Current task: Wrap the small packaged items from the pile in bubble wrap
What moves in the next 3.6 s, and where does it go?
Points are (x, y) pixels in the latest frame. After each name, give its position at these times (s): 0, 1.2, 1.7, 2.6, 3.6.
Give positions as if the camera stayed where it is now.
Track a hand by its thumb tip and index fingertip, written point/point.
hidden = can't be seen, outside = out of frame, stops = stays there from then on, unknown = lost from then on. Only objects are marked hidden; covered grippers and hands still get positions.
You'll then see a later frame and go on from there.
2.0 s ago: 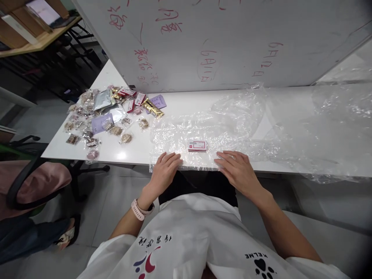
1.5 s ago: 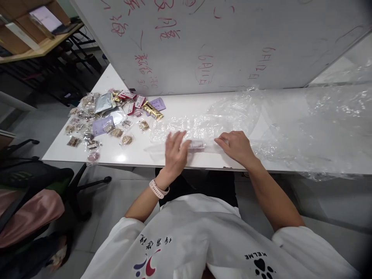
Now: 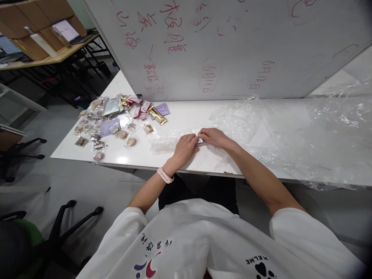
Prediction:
red and white packet: (199, 142) (197, 141) (188, 142) hidden (192, 151)
clear bubble wrap sheet: (195, 141) (193, 140) (178, 141) (190, 137) (191, 145)
left hand: (194, 144)/(196, 139) (196, 145)/(197, 142) (190, 149)/(194, 146) (191, 158)/(194, 143) (193, 155)/(194, 145)
right hand: (199, 135)/(199, 140) (211, 134)/(217, 134) (192, 148)/(185, 138) (197, 153)/(188, 150) (198, 152)/(195, 147)

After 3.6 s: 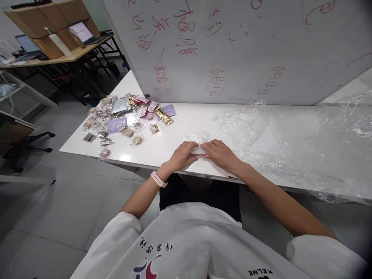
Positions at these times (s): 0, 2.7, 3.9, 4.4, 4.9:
red and white packet: (198, 152) hidden (339, 100) stops
clear bubble wrap sheet: (198, 146) hidden (339, 99) stops
large crumpled clear wrap sheet: (239, 129) (239, 129) (208, 151) (214, 154) (215, 144)
left hand: (198, 157)/(199, 147) (182, 150)/(184, 147) (196, 143)/(183, 129) (195, 134)/(202, 130) (171, 145)/(165, 137)
right hand: (203, 154)/(200, 149) (354, 74)/(362, 75) (224, 166)/(219, 162) (228, 141)/(227, 139) (284, 136)/(301, 125)

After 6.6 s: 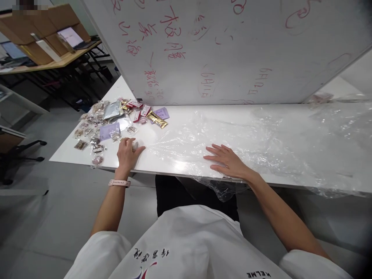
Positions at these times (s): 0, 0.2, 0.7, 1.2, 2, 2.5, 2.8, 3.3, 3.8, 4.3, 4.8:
large crumpled clear wrap sheet: (206, 145) (206, 145) (206, 145) (213, 148) (206, 146) (206, 152) (204, 152) (199, 151) (196, 146) (206, 147) (186, 144)
oval brown snack in clear wrapper: (133, 145) (135, 144) (215, 151) (209, 154) (209, 152) (203, 157) (199, 156) (196, 152) (192, 146) (190, 147) (188, 149)
left hand: (143, 147)/(136, 140) (143, 146)/(136, 138) (222, 158)/(219, 144) (196, 184)/(195, 155) (210, 170)/(207, 151) (192, 155)/(191, 151) (187, 153)/(188, 150) (194, 156)/(192, 149) (166, 155)/(154, 150) (203, 154)/(204, 142) (194, 154)/(201, 144)
right hand: (211, 167)/(204, 159) (211, 166)/(203, 158) (232, 166)/(225, 156) (229, 196)/(224, 198) (212, 160)/(202, 145) (213, 151)/(210, 150) (206, 157)/(202, 150) (202, 151)/(198, 149) (199, 147)/(196, 146) (213, 151)/(208, 150) (195, 154)/(190, 142)

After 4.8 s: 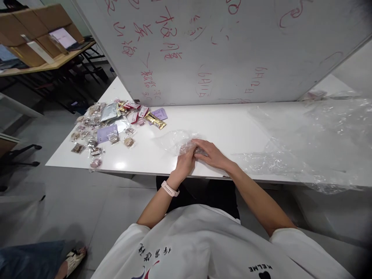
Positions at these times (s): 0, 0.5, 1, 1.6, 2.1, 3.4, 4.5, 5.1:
large crumpled clear wrap sheet: (185, 144) (191, 139) (191, 138) (202, 140) outside (324, 90) hidden hidden
oval brown snack in clear wrapper: (187, 149) (192, 142) (191, 138) (201, 141) outside (322, 90) hidden hidden
clear bubble wrap sheet: hidden hidden hidden hidden (291, 118) (279, 130) (216, 137) (216, 137)
long gold packet: (156, 121) (156, 121) (156, 121) (156, 121) (156, 121) (156, 121) (155, 122) (143, 114)
left hand: (194, 153)/(199, 144) (190, 140)/(189, 146) (195, 142)/(193, 132) (199, 146)/(201, 138) (217, 136)/(220, 130) (210, 146)/(211, 139) (153, 122)/(147, 121) (144, 119)/(142, 118)
right hand: (194, 154)/(189, 142) (196, 139)/(196, 141) (194, 143)/(191, 137) (200, 149)/(195, 127) outside (271, 128)/(273, 133) (206, 156)/(202, 150) (207, 156)/(202, 150)

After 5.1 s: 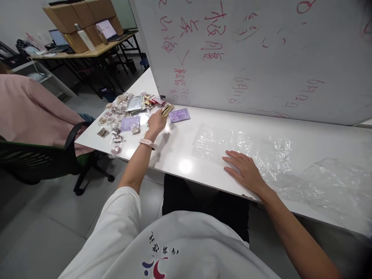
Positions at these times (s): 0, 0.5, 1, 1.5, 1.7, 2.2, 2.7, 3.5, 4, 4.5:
clear bubble wrap sheet: (241, 150) (241, 150) (241, 150) (241, 150) (241, 150) (241, 150) (241, 150) (242, 152) (239, 146) (229, 145)
long gold packet: (167, 111) (182, 128) stops
red and white packet: (167, 108) (167, 108) (167, 108) (167, 108) (167, 108) (167, 108) (186, 121) (231, 153) (237, 153) (235, 153)
left hand: (167, 116)/(165, 115) (186, 122)/(182, 119) (147, 109)/(134, 97) (156, 108)/(150, 102) (152, 107)/(150, 105) (162, 109)/(156, 101) unknown
right hand: (227, 168)/(222, 159) (227, 167)/(222, 159) (228, 167)/(222, 159) (227, 167)/(223, 159) (228, 168)/(223, 159) (228, 167)/(223, 159) (227, 168)/(222, 160) (299, 166)/(288, 164) (283, 147)/(285, 152) (250, 150)/(242, 152)

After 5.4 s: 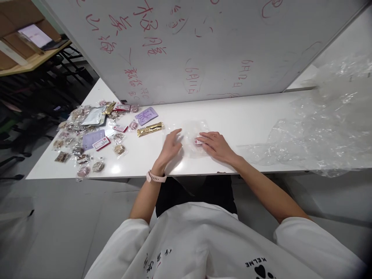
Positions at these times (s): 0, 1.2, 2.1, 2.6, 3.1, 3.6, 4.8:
clear bubble wrap sheet: (191, 138) (186, 137) (205, 135) (202, 140) (201, 137) (200, 131) hidden
left hand: (180, 143)/(180, 130) (175, 135)/(174, 137) (206, 133)/(207, 134) (199, 163)/(204, 139) (198, 143)/(197, 141) (201, 129)/(196, 128) (205, 126)/(204, 128)
right hand: (204, 144)/(196, 140) (198, 149)/(190, 144) (208, 154)/(203, 131) (212, 160)/(203, 141) (209, 139)/(208, 144) (208, 129)/(210, 132) (300, 77)/(308, 78)

